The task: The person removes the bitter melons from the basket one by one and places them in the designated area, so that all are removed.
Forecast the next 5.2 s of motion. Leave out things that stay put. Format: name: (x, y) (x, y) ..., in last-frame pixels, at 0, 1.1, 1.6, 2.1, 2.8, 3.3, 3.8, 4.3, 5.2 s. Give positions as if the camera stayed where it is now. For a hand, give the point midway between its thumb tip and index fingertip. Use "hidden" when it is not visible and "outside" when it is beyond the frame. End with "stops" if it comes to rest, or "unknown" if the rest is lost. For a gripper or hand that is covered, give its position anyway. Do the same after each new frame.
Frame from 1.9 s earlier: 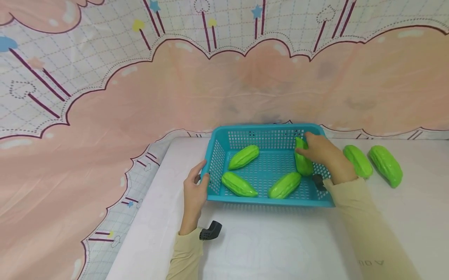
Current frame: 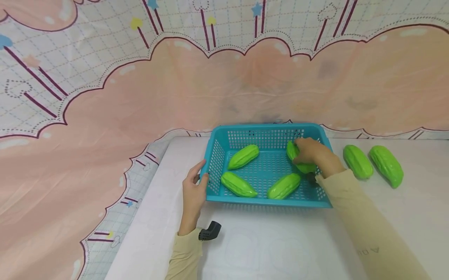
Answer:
green bitter melon: (300, 157) (304, 151) (310, 149) (317, 150) (332, 150) (345, 152) (354, 155) (363, 155) (389, 154)
right hand: (289, 152) (294, 146) (301, 146) (309, 145) (323, 145) (335, 148) (346, 152) (356, 152) (386, 151)

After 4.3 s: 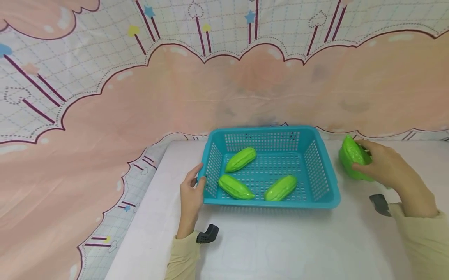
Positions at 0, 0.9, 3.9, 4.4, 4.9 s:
green bitter melon: (356, 156) (383, 155) hidden (400, 170) (400, 170)
right hand: (350, 153) (379, 152) unknown

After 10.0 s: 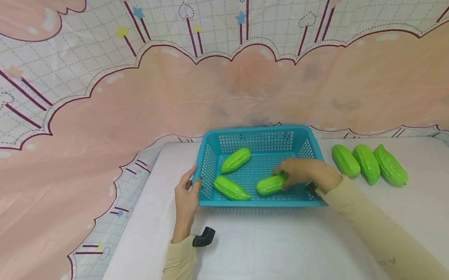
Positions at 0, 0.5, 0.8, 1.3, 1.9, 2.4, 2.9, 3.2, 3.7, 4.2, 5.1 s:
green bitter melon: (273, 184) (275, 178) (278, 175) (281, 166) (288, 161) (296, 157) (309, 155) (315, 156) (323, 160) (333, 163) (345, 170)
right hand: (272, 182) (274, 178) (276, 176) (280, 169) (288, 166) (295, 162) (307, 161) (313, 163) (322, 166) (332, 166) (343, 175)

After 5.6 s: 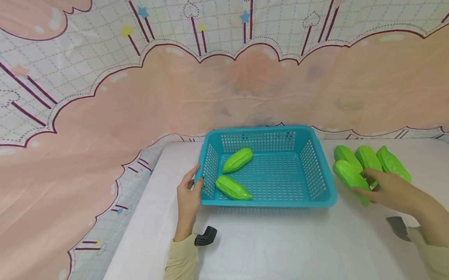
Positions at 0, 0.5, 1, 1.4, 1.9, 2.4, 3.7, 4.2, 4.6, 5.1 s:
green bitter melon: (351, 180) (356, 190) (357, 195) stops
right hand: (351, 183) (354, 193) (356, 199) (357, 200) (357, 200) (359, 193) (335, 170) (318, 164) (306, 162) (287, 162)

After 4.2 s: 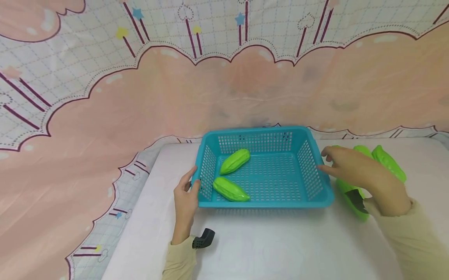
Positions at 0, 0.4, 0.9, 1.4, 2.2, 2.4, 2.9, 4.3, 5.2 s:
right hand: (315, 164) (302, 162) (284, 163) (272, 163) (255, 165) (250, 166) (241, 168) (223, 179) (222, 183)

